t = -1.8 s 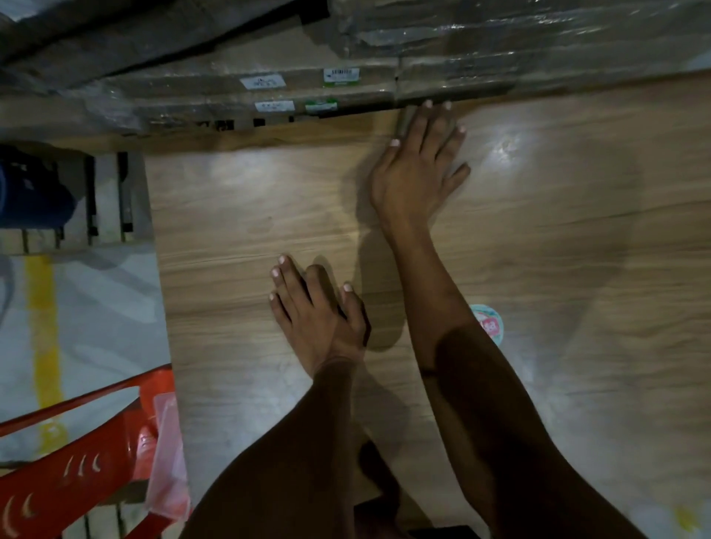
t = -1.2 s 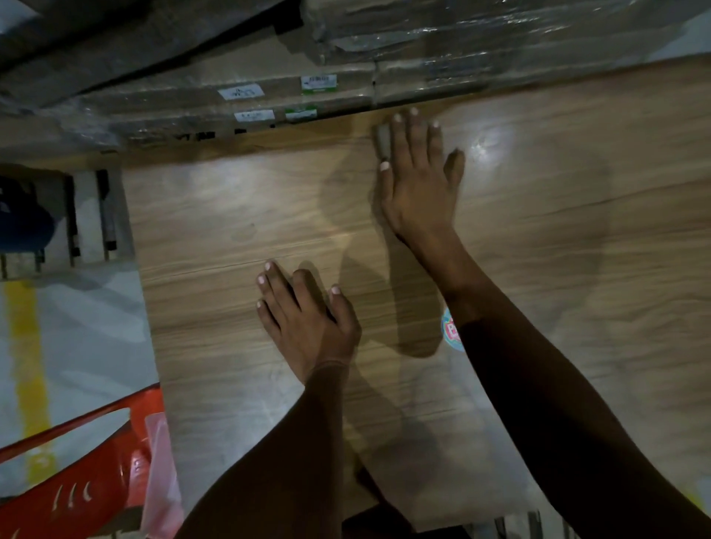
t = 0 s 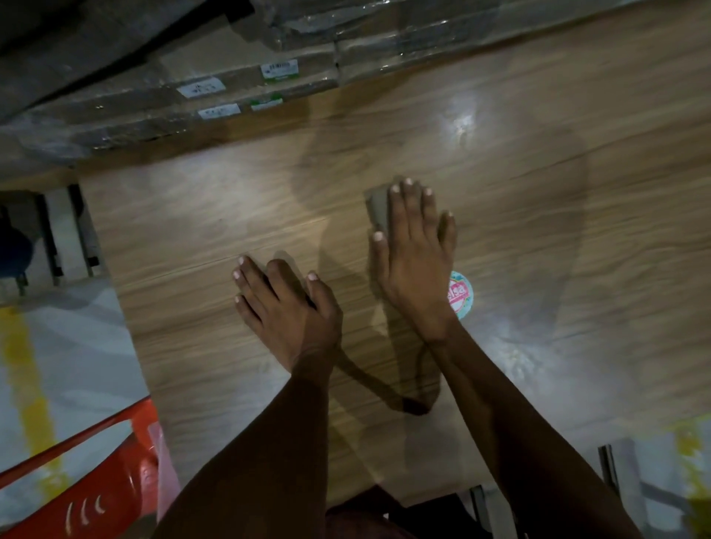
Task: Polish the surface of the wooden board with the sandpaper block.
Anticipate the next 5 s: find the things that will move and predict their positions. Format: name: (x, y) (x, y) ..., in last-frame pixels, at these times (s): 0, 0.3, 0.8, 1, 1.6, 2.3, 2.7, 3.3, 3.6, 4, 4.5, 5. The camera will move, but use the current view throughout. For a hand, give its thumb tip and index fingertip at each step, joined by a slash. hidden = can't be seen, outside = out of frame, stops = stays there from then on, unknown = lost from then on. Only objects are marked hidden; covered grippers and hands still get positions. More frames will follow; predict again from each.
grey sandpaper block: (389, 206) (398, 230) (423, 268) (435, 284) (443, 332) (434, 414) (455, 459) (562, 431) (503, 419) (496, 380) (502, 340) (492, 299)
left hand: (308, 279)/(270, 265) (307, 279)/(270, 265) (307, 279)/(268, 264) (307, 279)/(270, 264) (306, 280)/(267, 264) (375, 337)/(369, 306) (399, 448)/(381, 405) (419, 467)/(401, 417) (436, 457)/(425, 411) (436, 382)/(423, 346) (430, 308)/(399, 293) (421, 274)/(379, 260)
right hand: (385, 232)/(406, 190) (386, 255)/(408, 213) (417, 294)/(438, 253) (422, 308)/(448, 271) (438, 356)/(457, 315) (430, 445)/(442, 401) (457, 488)/(469, 444) (547, 457)/(569, 414) (502, 453)/(503, 402) (489, 414)/(496, 364) (496, 373)/(503, 326) (487, 328)/(492, 280)

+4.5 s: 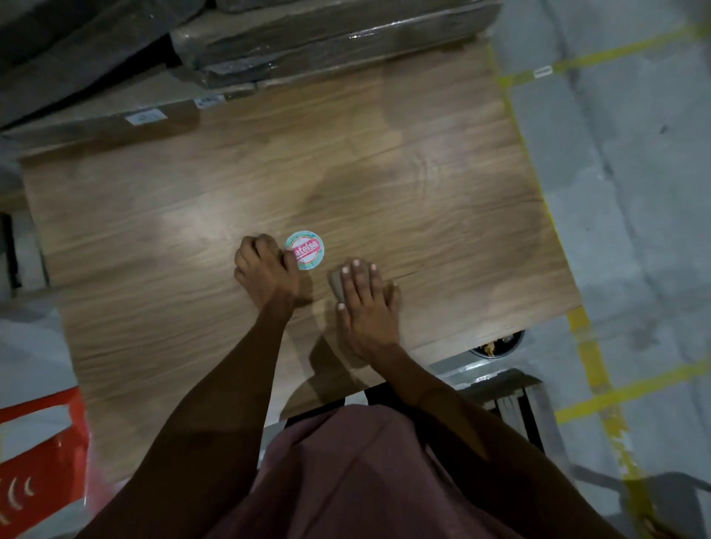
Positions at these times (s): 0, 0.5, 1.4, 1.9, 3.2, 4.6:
grey sandpaper block: (348, 280) (338, 249) (325, 168) (293, 139) (343, 83) (373, 155)
left hand: (287, 254)/(267, 247) (283, 232)/(254, 224) stops
right hand: (343, 305)/(349, 270) (336, 271)/(337, 235) (322, 189)/(332, 159) (288, 161)/(293, 129) (335, 100)/(352, 75) (368, 174)/(378, 145)

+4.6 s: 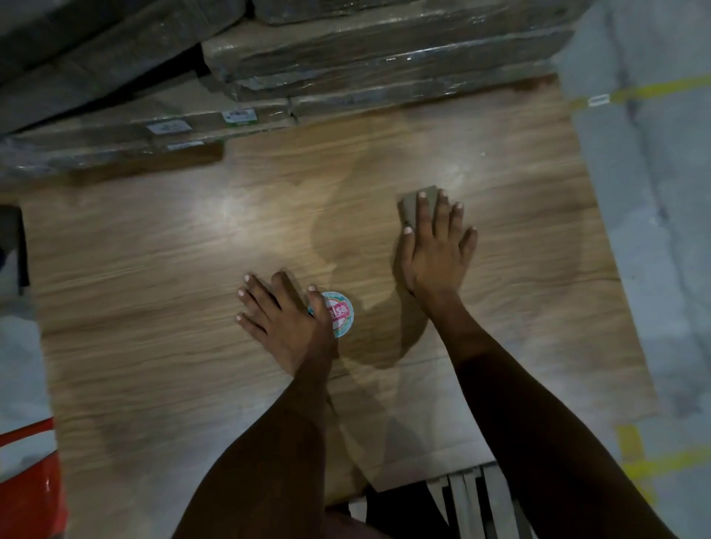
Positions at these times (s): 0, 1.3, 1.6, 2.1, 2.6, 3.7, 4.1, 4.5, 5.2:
grey sandpaper block: (421, 209) (452, 302) (484, 335) (487, 380) (495, 411) (536, 434) (487, 429) (473, 401) (516, 349)
left hand: (308, 292)/(274, 278) (314, 292)/(279, 278) (331, 306)/(294, 282) (333, 351)/(315, 313) (360, 399)/(342, 354) (400, 446)/(390, 414) (391, 424)/(383, 402) (402, 411)/(390, 395) (411, 358)/(396, 348)
right hand: (413, 231)/(428, 198) (432, 321)/(457, 290) (464, 350)/(491, 322) (468, 391)/(497, 365) (480, 427)/(503, 395) (525, 454)/(542, 416) (483, 448)/(497, 409) (466, 423)/(481, 382) (508, 370)/(522, 334)

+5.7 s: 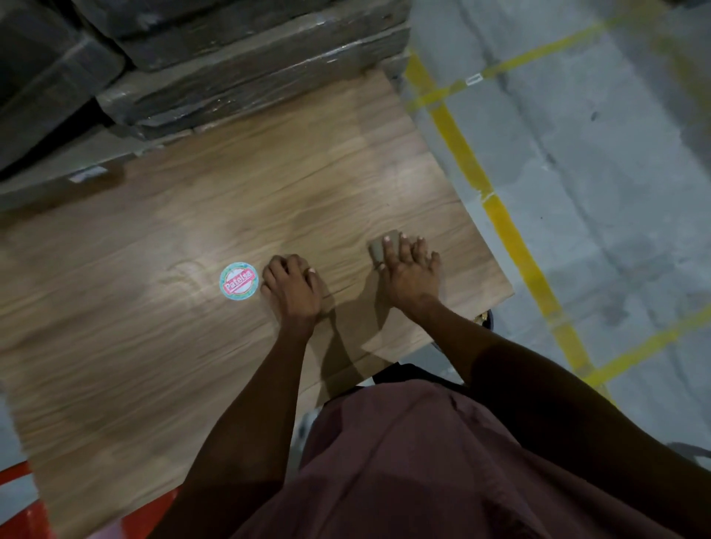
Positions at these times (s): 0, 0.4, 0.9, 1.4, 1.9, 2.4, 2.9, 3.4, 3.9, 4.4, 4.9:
grey sandpaper block: (387, 249) (359, 241) (349, 222) (338, 203) (342, 176) (341, 152) (324, 131) (301, 113) (296, 108) (327, 96) (327, 115)
left hand: (310, 274)/(297, 269) (305, 254)/(291, 248) (289, 225)/(275, 228) (290, 226)/(262, 216) (288, 223)/(259, 217) (289, 226)/(260, 217) (288, 226)/(260, 217) (286, 223)/(260, 217) (283, 225)/(260, 215) stops
right hand: (384, 266)/(389, 238) (359, 258)/(359, 230) (352, 240)/(350, 213) (340, 223)/(341, 194) (339, 195)/(346, 168) (334, 169)/(346, 145) (314, 149)/(327, 124) (293, 134)/(302, 107) (293, 127)/(298, 101) (324, 112)/(331, 87) (326, 135)/(329, 109)

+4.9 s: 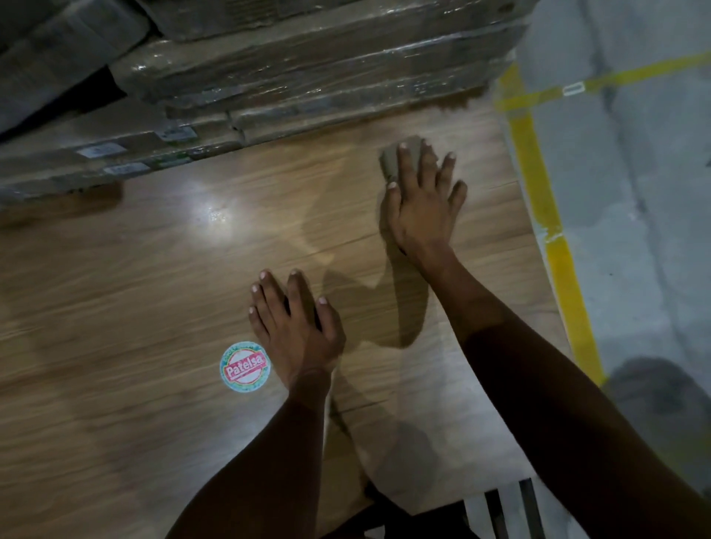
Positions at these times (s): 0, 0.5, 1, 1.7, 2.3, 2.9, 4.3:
grey sandpaper block: (403, 159) (414, 196) (463, 226) (473, 284) (488, 332) (467, 329) (500, 393)
left hand: (316, 302)/(288, 275) (318, 302)/(290, 275) (319, 303)/(290, 276) (318, 302)/(290, 278) (318, 302)/(290, 278) (371, 349)/(341, 316) (398, 377)/(362, 344)
right hand: (395, 186)/(407, 148) (413, 222)/(425, 183) (450, 249)/(473, 217) (462, 310)/(484, 276) (463, 354)/(496, 322) (455, 352)/(475, 317) (496, 420)/(510, 381)

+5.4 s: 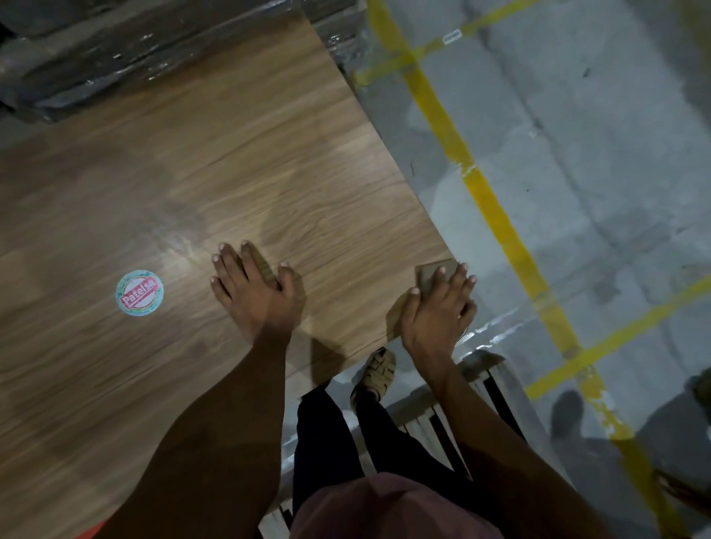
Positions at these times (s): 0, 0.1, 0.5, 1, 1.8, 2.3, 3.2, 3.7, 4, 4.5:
grey sandpaper block: (438, 279) (416, 281) (404, 252) (385, 231) (380, 181) (366, 156) (338, 107) (316, 73) (290, 60) (280, 31)
left hand: (279, 266)/(241, 246) (279, 265)/(241, 246) (279, 266)/(240, 246) (278, 267)/(241, 249) (256, 227)/(231, 226) (267, 200)/(235, 184) stops
right hand: (418, 293)/(443, 274) (402, 295)/(421, 274) (385, 261)/(409, 246) (371, 244)/(392, 229) (366, 192)/(388, 175) (350, 165)/(371, 151) (328, 116)/(344, 100) (307, 85)/(326, 69) (286, 71)/(301, 55) (275, 41)/(290, 23)

